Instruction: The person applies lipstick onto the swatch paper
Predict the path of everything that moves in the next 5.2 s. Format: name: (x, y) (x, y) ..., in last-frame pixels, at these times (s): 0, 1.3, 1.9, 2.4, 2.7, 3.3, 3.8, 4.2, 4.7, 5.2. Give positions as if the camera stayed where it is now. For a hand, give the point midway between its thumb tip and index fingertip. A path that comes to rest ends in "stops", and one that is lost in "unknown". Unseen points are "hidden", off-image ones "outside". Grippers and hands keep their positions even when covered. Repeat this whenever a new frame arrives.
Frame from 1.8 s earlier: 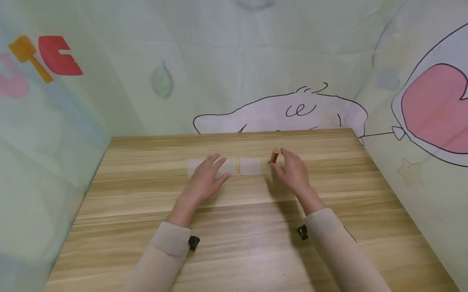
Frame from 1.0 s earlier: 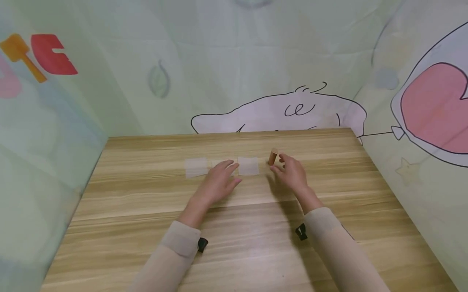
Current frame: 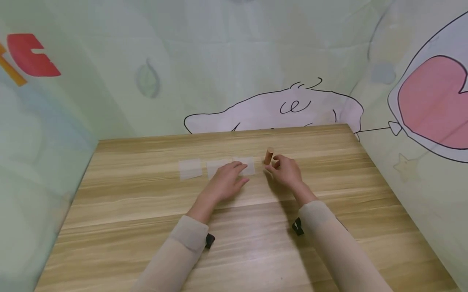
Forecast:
rose-gold lipstick tube with red tip: (268, 161) (268, 159) (270, 161) (269, 161) (269, 163) (260, 166) (254, 171) (247, 174) (241, 177) (234, 180)
rose-gold lipstick cap: (269, 153) (269, 154) (264, 156) (262, 156) (258, 158) (248, 165) (240, 171) (235, 174) (229, 177) (221, 180)
right hand: (261, 162) (258, 163) (257, 162) (256, 160) (254, 162) (247, 168) (240, 171) (236, 175) (229, 178) (222, 181)

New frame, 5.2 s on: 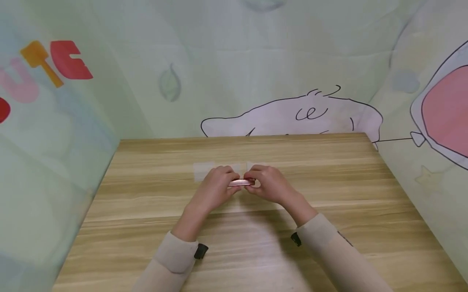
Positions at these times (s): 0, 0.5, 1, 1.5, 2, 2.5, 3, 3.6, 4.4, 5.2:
rose-gold lipstick tube with red tip: (249, 182) (246, 184) (241, 187) (237, 188) (237, 189) (238, 188) (238, 183) (238, 179) (237, 175) (237, 175)
rose-gold lipstick cap: (236, 182) (233, 184) (228, 187) (224, 189) (223, 189) (216, 190) (204, 187) (193, 187) (178, 189) (163, 191)
left hand: (231, 184) (229, 186) (225, 190) (221, 191) (221, 192) (214, 192) (203, 188) (193, 188) (176, 189) (161, 191)
right hand: (236, 183) (232, 185) (226, 188) (222, 190) (222, 191) (226, 190) (229, 185) (229, 182) stops

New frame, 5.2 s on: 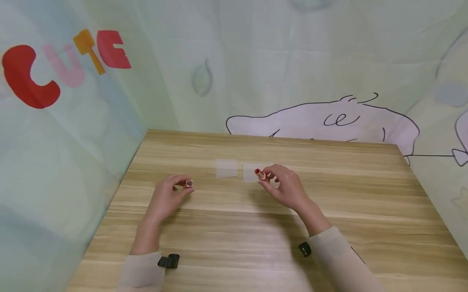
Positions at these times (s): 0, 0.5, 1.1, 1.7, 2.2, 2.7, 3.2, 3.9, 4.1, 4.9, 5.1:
rose-gold lipstick tube with red tip: (263, 175) (262, 175) (261, 176) (262, 176) (263, 174) (262, 174) (262, 176) (259, 179) (258, 179) (252, 183) (251, 183)
rose-gold lipstick cap: (188, 184) (180, 183) (176, 187) (176, 190) hidden hidden hidden (178, 191) stops
left hand: (185, 184) (177, 183) (173, 187) (174, 188) (181, 175) (201, 175) (215, 177) (227, 179) (231, 180) (240, 184) (241, 186)
right hand: (252, 179) (252, 179) (251, 179) (251, 179) (252, 178) (251, 178) (251, 179) (247, 180) (245, 181) (241, 184) (240, 185)

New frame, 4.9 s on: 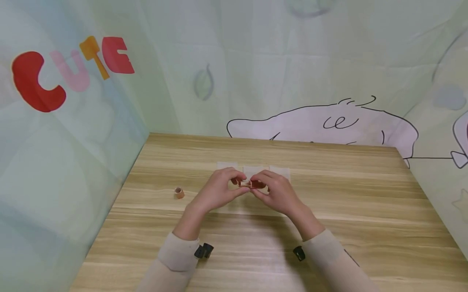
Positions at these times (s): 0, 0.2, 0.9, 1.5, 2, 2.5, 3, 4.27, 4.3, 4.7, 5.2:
rose-gold lipstick tube with red tip: (252, 184) (251, 185) (248, 182) (247, 182) (247, 183) (248, 181) (247, 182) (246, 180) (246, 180) (246, 179) (249, 175)
left hand: (240, 185) (241, 187) (237, 182) (237, 182) (236, 184) (237, 184) (237, 183) (236, 183) (236, 183) (236, 181) (231, 179)
right hand: (241, 186) (241, 186) (242, 183) (243, 184) (243, 184) (244, 183) (243, 180) (243, 179) (243, 179) (242, 177) (246, 173)

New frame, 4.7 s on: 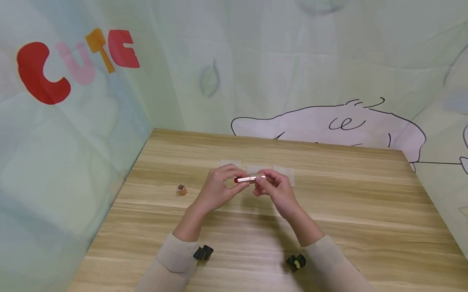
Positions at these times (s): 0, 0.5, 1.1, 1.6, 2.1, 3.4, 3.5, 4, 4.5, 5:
rose-gold lipstick tube with red tip: (250, 178) (254, 175) (259, 170) (259, 170) (260, 169) (256, 166) (255, 166) (250, 164) (247, 163) (244, 164)
left hand: (240, 181) (235, 178) (228, 183) (224, 184) (223, 184) (221, 187) stops
right hand: (247, 176) (251, 172) (256, 168) (255, 168) (256, 167) (251, 162) (249, 163) (243, 163) (238, 164) (234, 163)

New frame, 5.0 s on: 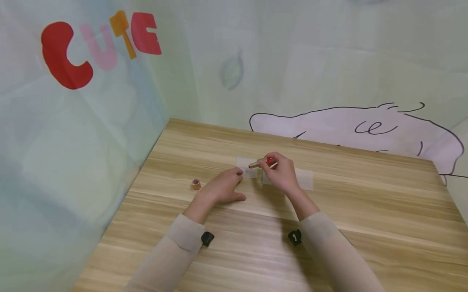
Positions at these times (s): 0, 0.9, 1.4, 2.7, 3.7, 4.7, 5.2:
rose-gold lipstick tube with red tip: (263, 163) (257, 163) (256, 163) (258, 163) (278, 158) (292, 160) (292, 163)
left hand: (235, 186) (235, 186) (235, 187) (235, 187) (248, 186) (261, 192) (263, 195)
right hand: (252, 162) (247, 162) (246, 161) (248, 162) (268, 157) (282, 159) (283, 161)

